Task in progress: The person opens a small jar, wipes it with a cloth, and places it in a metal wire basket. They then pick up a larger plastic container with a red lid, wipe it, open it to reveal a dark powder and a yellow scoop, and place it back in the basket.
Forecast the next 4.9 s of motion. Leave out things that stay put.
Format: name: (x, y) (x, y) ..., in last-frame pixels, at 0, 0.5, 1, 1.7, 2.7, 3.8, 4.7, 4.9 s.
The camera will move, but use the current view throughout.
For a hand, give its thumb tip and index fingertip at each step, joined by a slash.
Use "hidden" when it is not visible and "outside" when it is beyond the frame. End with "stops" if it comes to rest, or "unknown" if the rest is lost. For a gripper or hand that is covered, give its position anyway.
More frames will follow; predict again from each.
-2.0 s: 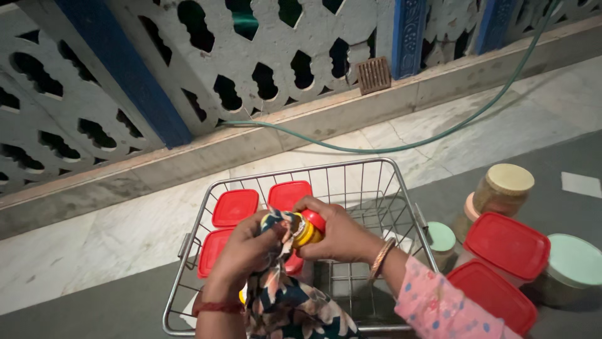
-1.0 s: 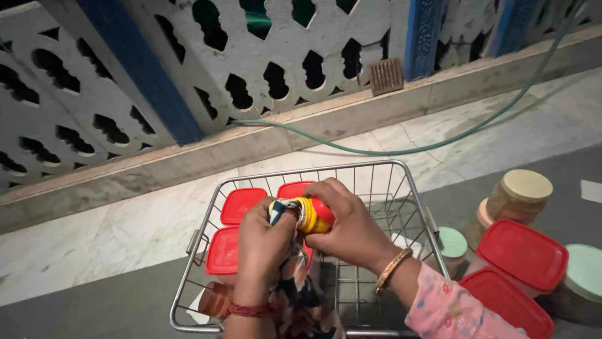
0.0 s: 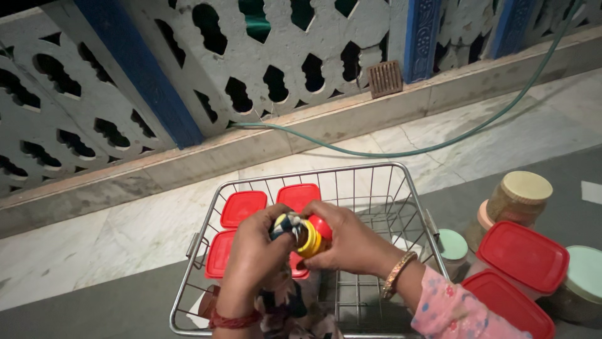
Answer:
small yellow jar: (311, 239) (312, 227) (312, 228) (311, 230) (310, 219) (312, 210) (306, 205) (306, 204)
small red jar lid with brown label: (324, 229) (323, 223) (324, 224) (321, 230) (330, 221) (334, 213) (332, 206) (331, 205)
dark floral cloth: (287, 297) (293, 286) (298, 286) (291, 286) (300, 279) (310, 278) stops
left hand: (290, 234)/(293, 217) (297, 222)/(295, 213) (293, 222)/(288, 216) (294, 223)/(290, 218) (279, 209)/(282, 204) (289, 217)/(296, 213) stops
right hand: (305, 266)/(304, 223) (301, 252)/(311, 209) (303, 250)/(313, 206) (302, 253)/(311, 215) (297, 241)/(310, 199) (315, 231)/(308, 190) (303, 226)/(320, 181) (310, 214)/(321, 175)

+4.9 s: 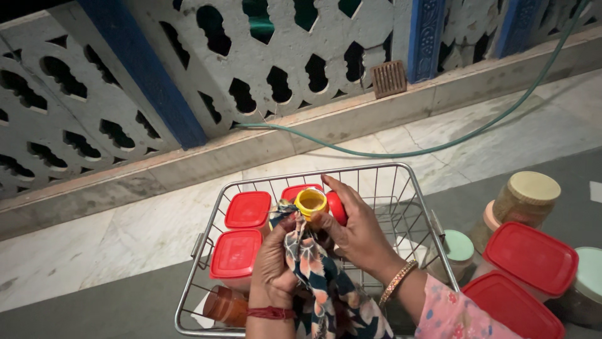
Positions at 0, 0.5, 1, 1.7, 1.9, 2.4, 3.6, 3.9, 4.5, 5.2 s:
small yellow jar: (310, 205) (309, 208) (300, 213) (300, 223) (300, 224) (305, 219) (304, 218) (302, 213) (295, 220) (299, 221)
small red jar lid with brown label: (336, 207) (325, 207) (314, 210) (310, 218) (312, 218) (321, 215) (320, 217) (322, 212) (313, 215) (315, 216)
left hand: (293, 217)/(298, 211) (296, 220)/(303, 204) (287, 221)/(292, 210) (285, 223)/(292, 217) (287, 225)/(294, 219) (292, 221)/(296, 218) (290, 221)/(296, 215) (289, 222)/(294, 211) (278, 210)/(304, 214) (287, 219)/(301, 215)
right hand: (315, 216)/(326, 177) (307, 218)/(311, 178) (311, 226)/(299, 181) (313, 237)/(297, 199) (312, 242)/(303, 204) (302, 240)/(324, 204) (309, 235)/(314, 201) (305, 228)/(315, 193) (311, 236)/(301, 201) (306, 233)/(304, 198)

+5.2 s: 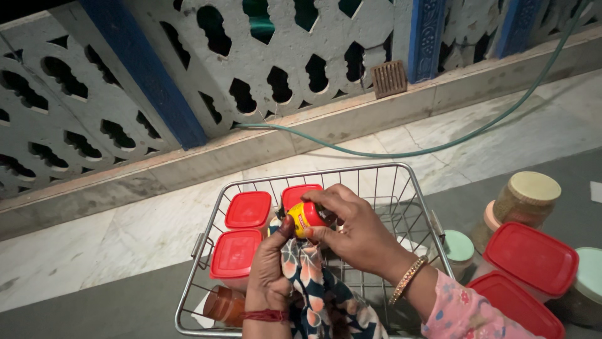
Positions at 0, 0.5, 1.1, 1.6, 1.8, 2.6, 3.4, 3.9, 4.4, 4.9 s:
small yellow jar: (299, 220) (316, 215) (373, 203) (427, 211) (444, 217) hidden hidden hidden (470, 272) (456, 272)
small red jar lid with brown label: (316, 216) (336, 212) (390, 202) (440, 208) (455, 214) (469, 227) hidden hidden (476, 261) (476, 261)
dark floral cloth: (315, 287) (326, 285) (365, 272) (381, 282) (377, 297) (386, 305) (389, 307) (374, 301) (399, 296) (390, 288)
left hand: (288, 219)/(302, 215) (297, 216)/(318, 215) (358, 227)/(336, 206) (413, 235)/(402, 217) (427, 243)/(417, 220) (449, 246)/(437, 219) (452, 255)/(441, 223) (425, 235)/(408, 209) (381, 235)/(367, 219) (368, 236)/(355, 222)
right hand: (306, 233)/(305, 197) (316, 229)/(321, 192) (368, 214)/(379, 183) (428, 228)/(428, 197) (448, 236)/(446, 204) (461, 245)/(464, 218) (458, 242)/(461, 227) (438, 229)/(436, 213) (394, 231)/(389, 222) (391, 224)/(392, 220)

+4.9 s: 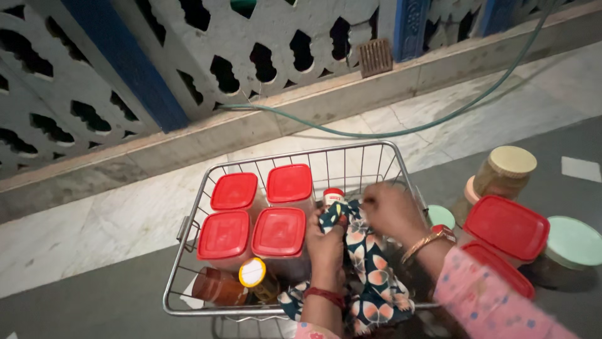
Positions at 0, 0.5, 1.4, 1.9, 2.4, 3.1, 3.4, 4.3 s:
small yellow jar: (424, 247) (414, 247) (410, 215) (398, 219) (373, 212) (366, 220) (365, 213) (377, 195)
small red jar lid with brown label: (442, 233) (425, 243) (413, 207) (409, 213) (389, 207) (379, 210) (383, 203) (396, 190)
dark floral cloth: (365, 266) (362, 252) (385, 281) (380, 275) (372, 279) stops
left hand: (344, 218)/(331, 205) (338, 215)/(326, 204) (401, 241)/(378, 219) (384, 225)/(383, 223) (359, 215)/(362, 212) (346, 208)/(354, 206) (343, 211)/(349, 210) (355, 227)/(358, 196)
right hand: (365, 204)/(366, 201) (437, 255)/(439, 245) (406, 227)/(410, 198) (400, 232)/(401, 205) (372, 222)/(376, 199) (378, 230)/(357, 200) (385, 223)/(361, 195) (398, 206)/(376, 174)

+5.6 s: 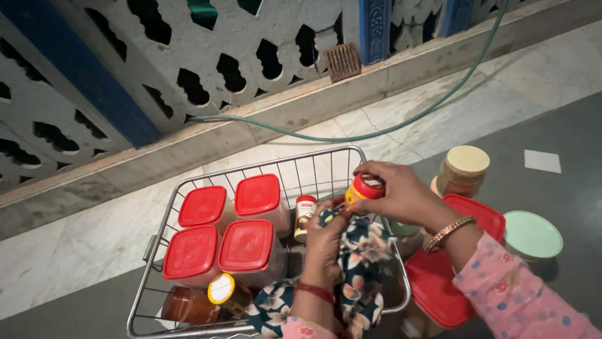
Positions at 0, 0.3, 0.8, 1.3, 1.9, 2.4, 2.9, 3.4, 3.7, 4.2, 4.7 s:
small yellow jar: (357, 195) (390, 195) hidden hidden (398, 225) stops
small red jar lid with brown label: (369, 185) (397, 189) (403, 210) (403, 209) (399, 214) stops
dark floral cloth: (357, 268) (376, 264) (384, 266) (376, 267) (321, 280) (263, 294) (264, 300) (252, 305) (248, 307) (239, 317) (234, 323)
clear plastic container with red lid: (251, 252) (251, 252) (251, 252) (251, 252) (251, 252) (263, 245) (269, 246) (296, 236) (301, 237) (295, 245) (295, 258)
left hand: (349, 211)/(347, 199) (363, 210)/(352, 212) (384, 239)/(368, 220) (369, 229)/(351, 223) (279, 217)/(261, 217) (200, 240)/(188, 231) (210, 239)/(193, 226) (305, 249)/(300, 221) (296, 240)/(287, 219) (298, 247)/(297, 232) (279, 244)/(271, 229)
right hand: (355, 206)/(358, 174) (386, 206)/(395, 182) (399, 216)/(405, 201) (400, 214)/(408, 196) (306, 230)/(307, 227) (281, 239)/(294, 241) (288, 236)/(297, 221) (315, 226)/(318, 214) (315, 231)/(320, 219) (315, 229)/(316, 222) (310, 231)/(310, 222)

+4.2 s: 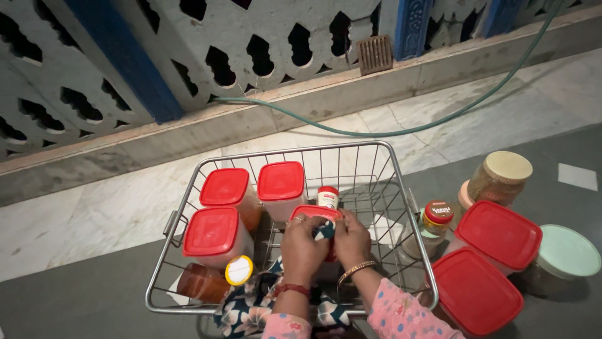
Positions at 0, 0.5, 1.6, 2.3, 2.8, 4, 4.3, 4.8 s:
dark floral cloth: (261, 297) (255, 302) (255, 304) (247, 304) (253, 308) (301, 300) (309, 289) (320, 284)
clear plastic container with red lid: (318, 233) (318, 245) (322, 247) (315, 244) (318, 237) (302, 233) (320, 233) (328, 227)
left hand: (323, 234)/(324, 219) (303, 230)/(297, 214) (313, 225)/(311, 216) (309, 237)/(281, 219) (325, 247)/(312, 229) (273, 219)/(261, 206) (282, 210)/(266, 193) (291, 213)/(276, 198)
right hand: (338, 218)/(339, 211) (334, 220)/(334, 211) (334, 221)/(331, 214) (332, 218)/(333, 215) (337, 219)/(338, 215) (299, 256)/(319, 207) (330, 219)/(322, 204) (350, 205)/(324, 201)

